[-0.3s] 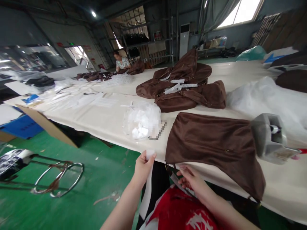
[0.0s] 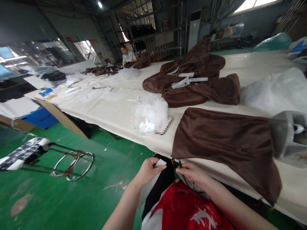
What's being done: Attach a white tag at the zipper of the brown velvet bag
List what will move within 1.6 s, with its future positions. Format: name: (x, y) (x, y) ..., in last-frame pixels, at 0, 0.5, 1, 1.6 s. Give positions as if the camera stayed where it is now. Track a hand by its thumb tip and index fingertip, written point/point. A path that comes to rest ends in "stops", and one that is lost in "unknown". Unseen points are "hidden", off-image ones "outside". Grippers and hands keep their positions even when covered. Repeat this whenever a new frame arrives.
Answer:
white tag strip: (161, 164) (176, 153) (164, 154) (164, 176)
brown bag zipper pull strap: (179, 166) (184, 171) (181, 175) (179, 166)
left hand: (166, 166)/(161, 170) (182, 148)/(180, 154) (167, 155)/(165, 157) (169, 182)/(165, 184)
right hand: (176, 169)/(179, 173) (182, 180)/(181, 183) (186, 170)/(184, 167) (189, 160)/(187, 160)

